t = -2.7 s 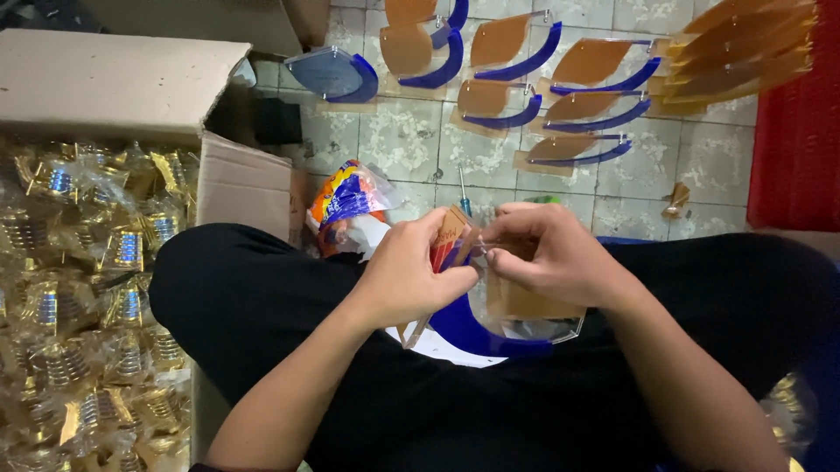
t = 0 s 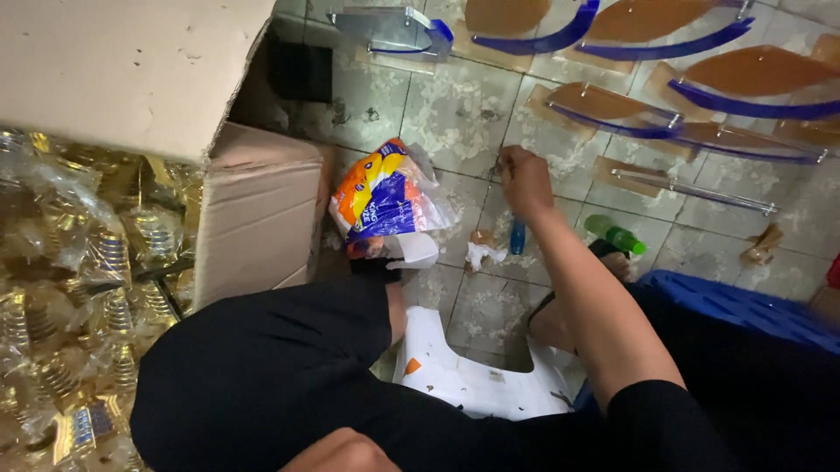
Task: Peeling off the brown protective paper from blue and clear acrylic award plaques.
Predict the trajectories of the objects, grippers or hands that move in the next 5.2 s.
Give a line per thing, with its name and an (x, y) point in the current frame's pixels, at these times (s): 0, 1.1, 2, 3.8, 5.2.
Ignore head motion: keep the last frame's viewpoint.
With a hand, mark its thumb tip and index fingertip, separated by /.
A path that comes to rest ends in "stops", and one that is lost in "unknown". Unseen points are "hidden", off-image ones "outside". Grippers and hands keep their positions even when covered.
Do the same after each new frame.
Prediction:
acrylic plaque stand with base: hidden outside outside (498, 464) (452, 169)
left hand: outside outside outside (539, 432)/(358, 397) (493, 174)/(379, 159)
right hand: (507, 172)/(502, 153) outside outside outside unknown

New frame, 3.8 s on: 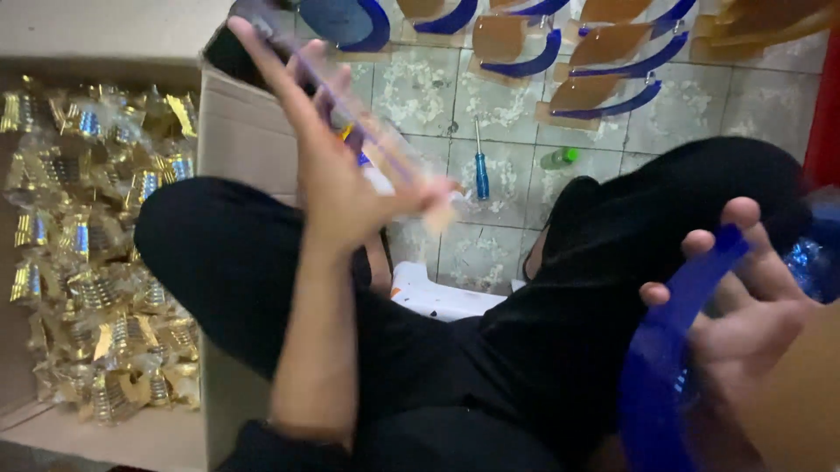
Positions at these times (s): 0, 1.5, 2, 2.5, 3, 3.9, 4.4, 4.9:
clear acrylic plaque panel with blue arc: (722, 374) hidden (746, 272) (601, 117) (541, 100) (490, 121) (483, 137) (490, 113)
acrylic plaque stand with base: (374, 138) (399, 95) (391, 88) stops
brown protective paper: (794, 400) hidden (819, 272) (688, 165) (555, 56) hidden hidden hidden
left hand: (417, 146)/(263, 55) (437, 103)/(343, 97) (430, 134)/(399, 117) (558, 334)/(599, 95) (493, 161)/(507, 124) (496, 166)/(511, 146) (497, 161)/(490, 108) (494, 168)/(487, 96)

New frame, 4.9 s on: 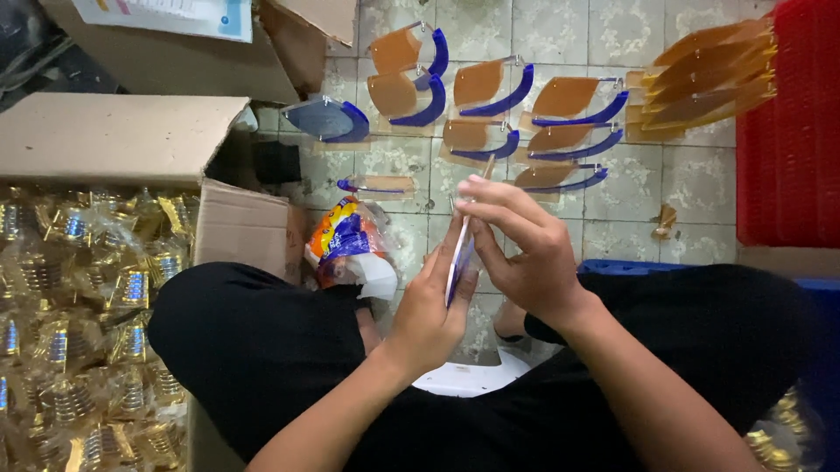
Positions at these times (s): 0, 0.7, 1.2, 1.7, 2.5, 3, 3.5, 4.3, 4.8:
clear acrylic plaque panel with blue arc: (466, 233) (475, 228) (519, 249) (493, 309) (494, 264) stops
brown protective paper: hidden hidden (532, 214) (491, 282) (482, 270) stops
left hand: (473, 274)/(462, 216) (480, 279)/(475, 218) (447, 315)/(459, 229) (479, 315)/(500, 279) (479, 325)/(494, 324) (484, 318)/(509, 263) (473, 339)/(489, 346) (486, 322)/(512, 273) (477, 328)/(499, 310)
right hand: (471, 216)/(456, 203) (477, 236)/(478, 234) (568, 182)/(564, 156) (479, 300)/(473, 243) (431, 302)/(503, 207) (436, 307)/(502, 221) (439, 305)/(490, 237) (444, 307)/(505, 223) (439, 304)/(492, 227)

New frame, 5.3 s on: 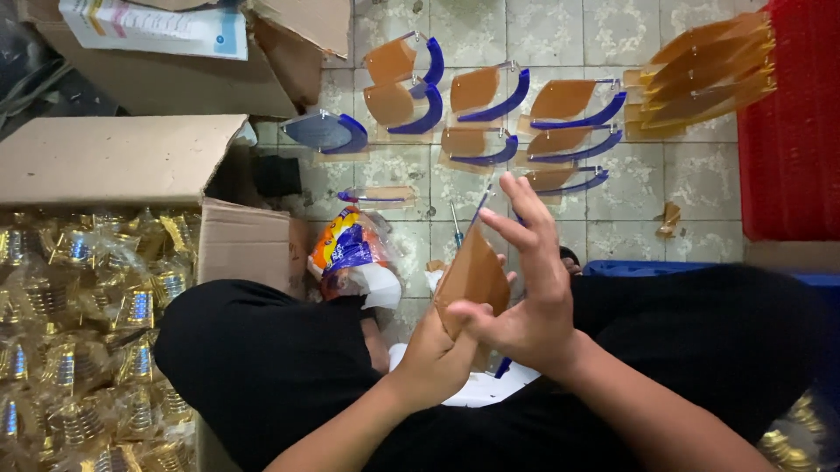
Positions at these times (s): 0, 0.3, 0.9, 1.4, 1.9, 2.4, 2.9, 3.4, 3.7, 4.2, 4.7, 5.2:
clear acrylic plaque panel with blue arc: (483, 273) (493, 276) (489, 273) (489, 270) (488, 273) (487, 272) (481, 273) (473, 268) (470, 261) (478, 264) (485, 276) (484, 283)
left hand: (482, 322)/(489, 319) (483, 313)/(477, 255) (490, 305)/(493, 257) (489, 305)/(492, 255) (489, 307)/(492, 259) (486, 311)/(493, 259) (478, 309)/(485, 256) (472, 299)/(478, 253) (471, 301)/(484, 251) (474, 304)/(487, 247) (476, 301)/(492, 256) (475, 298)/(493, 269)
right hand: (444, 300)/(489, 210) (490, 255)/(487, 230) (494, 242)/(499, 230) (496, 233)/(504, 232) (494, 235)/(506, 224) (489, 233)/(507, 227) (487, 224)/(493, 212) (477, 213)/(474, 201) (481, 208)/(482, 204) (495, 213)/(494, 217) (494, 214)/(496, 220) (486, 220)/(495, 225)

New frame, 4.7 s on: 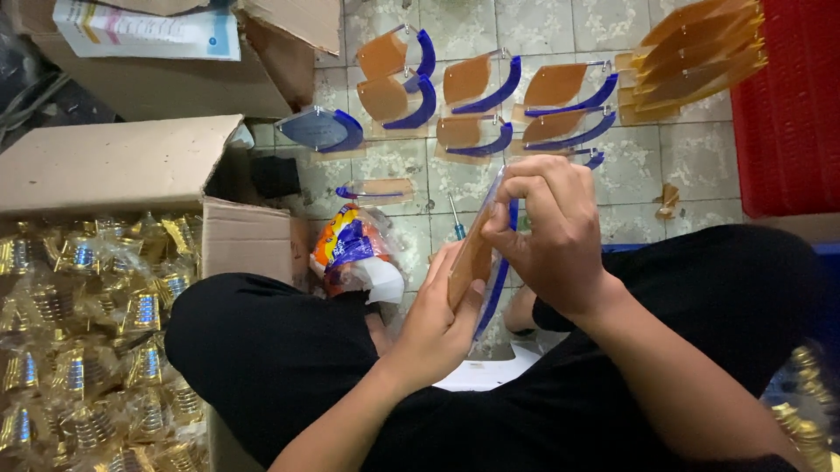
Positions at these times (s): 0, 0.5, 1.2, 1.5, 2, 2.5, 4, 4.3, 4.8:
clear acrylic plaque panel with blue arc: (486, 256) (485, 263) (483, 273) (482, 273) (481, 272) (485, 281) (478, 263) (485, 253) (487, 262)
left hand: (478, 281)/(491, 237) (477, 279)/(493, 251) (485, 282)/(491, 264) (484, 281)/(490, 261) (482, 275)/(484, 250) (461, 274)/(467, 263) (454, 242)/(465, 237) (473, 228)/(493, 230) (465, 231)/(479, 202)
right hand: (492, 193)/(494, 199) (484, 200)/(492, 204) (476, 206)/(485, 207) (484, 210)/(488, 210) (472, 213)/(481, 213) (479, 225)/(472, 211) (484, 229)/(487, 219) (487, 218)/(474, 182) (497, 229)/(485, 224)

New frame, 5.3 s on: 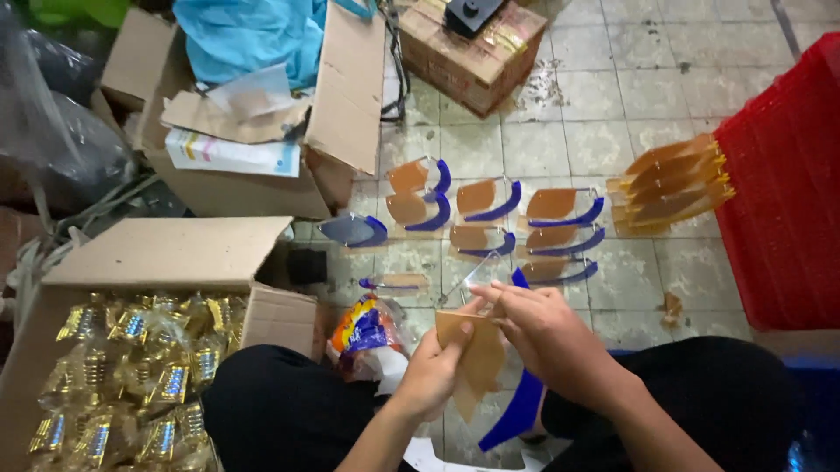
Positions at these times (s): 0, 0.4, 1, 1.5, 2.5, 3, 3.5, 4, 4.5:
clear acrylic plaque panel with blue arc: (492, 354) (498, 365) (485, 364) (476, 356) (467, 351) (442, 263) (436, 253) (442, 258) (448, 260)
brown protective paper: (474, 354) (474, 359) (468, 362) (454, 360) (488, 393) (467, 279) (462, 272) (467, 271) (474, 271)
left hand: (469, 326)/(484, 303) (469, 331)/(480, 310) (465, 332)/(480, 306) (466, 364)/(478, 307) (445, 346)/(469, 339) (453, 330)/(422, 274) (447, 330)/(418, 278) (448, 332)/(425, 281) (451, 332)/(428, 282)
right hand: (503, 336)/(474, 291) (506, 343)/(471, 299) (507, 348)/(469, 303) (497, 356)/(486, 347) (474, 369)/(463, 354) (456, 321)/(475, 266) (457, 320)/(468, 321) (464, 312)/(475, 316) (474, 307)/(488, 315)

